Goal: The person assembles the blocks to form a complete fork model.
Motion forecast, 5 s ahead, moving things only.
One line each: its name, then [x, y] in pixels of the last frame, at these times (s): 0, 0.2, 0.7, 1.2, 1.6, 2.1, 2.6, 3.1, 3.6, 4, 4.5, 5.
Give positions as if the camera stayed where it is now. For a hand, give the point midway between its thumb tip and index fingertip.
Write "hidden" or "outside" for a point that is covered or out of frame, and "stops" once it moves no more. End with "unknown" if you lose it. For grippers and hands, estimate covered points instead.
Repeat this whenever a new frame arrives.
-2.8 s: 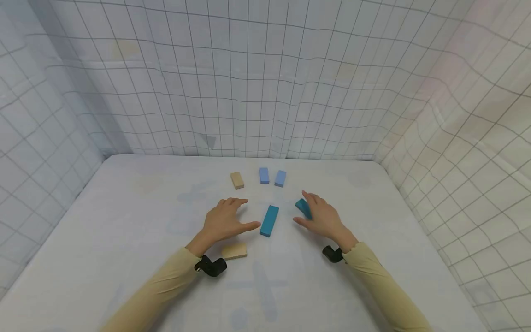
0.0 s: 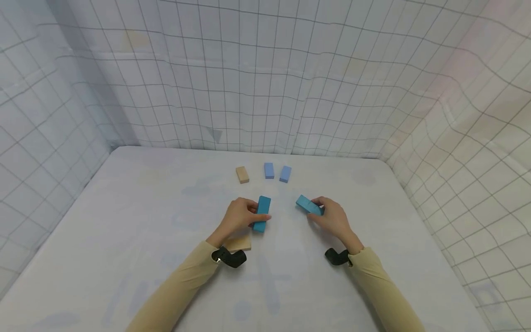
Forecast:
long teal block: [309, 207] [309, 206] [297, 203] [286, 201] [283, 198] [280, 193] [277, 191] [271, 192] [269, 194] stops
right hand: [302, 209] [301, 209] [288, 206] [277, 202] [274, 199] [271, 194] [270, 189] [269, 190] [267, 191] [268, 194] stops

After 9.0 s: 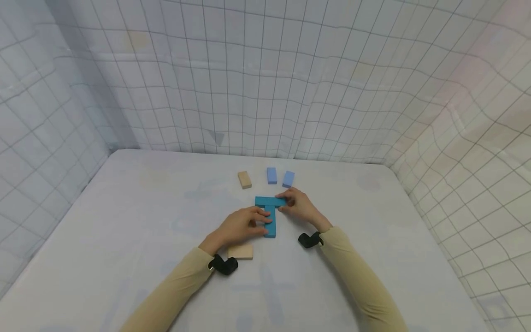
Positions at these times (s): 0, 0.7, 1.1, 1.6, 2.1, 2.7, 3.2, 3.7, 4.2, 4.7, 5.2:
larger natural wood block: [241, 252] [241, 252] [241, 252] [241, 252] [241, 252] [241, 252] [241, 252] [241, 252] [241, 252] [242, 252] [254, 253]
right hand: [270, 203] [270, 204] [269, 204] [269, 204] [271, 204] [277, 204] [275, 215] [265, 241] [251, 257] [248, 263] [260, 265]

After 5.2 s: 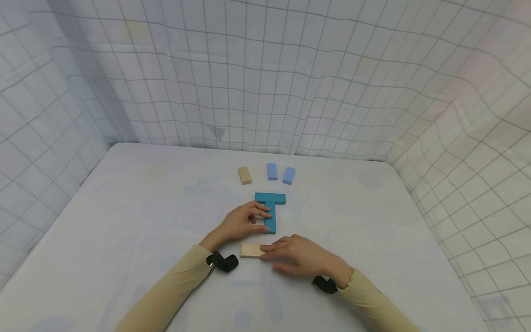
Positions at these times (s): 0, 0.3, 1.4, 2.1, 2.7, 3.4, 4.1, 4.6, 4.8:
larger natural wood block: [254, 250] [264, 250] [277, 255] [283, 249] [285, 251] [279, 252] [273, 249] stops
right hand: [259, 262] [268, 261] [275, 265] [280, 256] [278, 258] [273, 259] [266, 257] [264, 253] unknown

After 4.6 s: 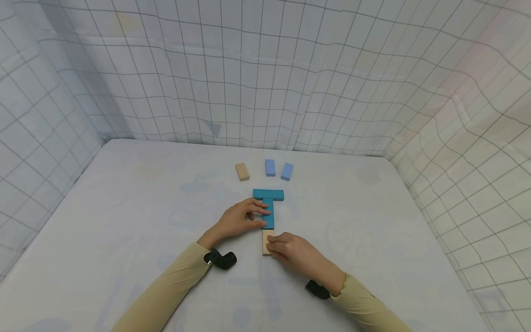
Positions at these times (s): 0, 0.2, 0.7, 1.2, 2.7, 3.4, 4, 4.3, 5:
left hand: [260, 219] [260, 219] [260, 219] [260, 219] [261, 224] [265, 227] stops

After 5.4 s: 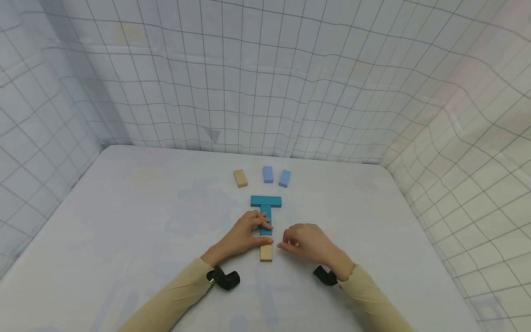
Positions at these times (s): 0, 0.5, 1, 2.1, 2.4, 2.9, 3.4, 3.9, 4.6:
small light blue block: [285, 178] [285, 178] [285, 178] [284, 183] [283, 184] [282, 187] stops
right hand: [274, 247] [276, 209] [279, 188] [278, 191] [277, 194] [276, 193] [276, 193] [274, 197] [274, 198]

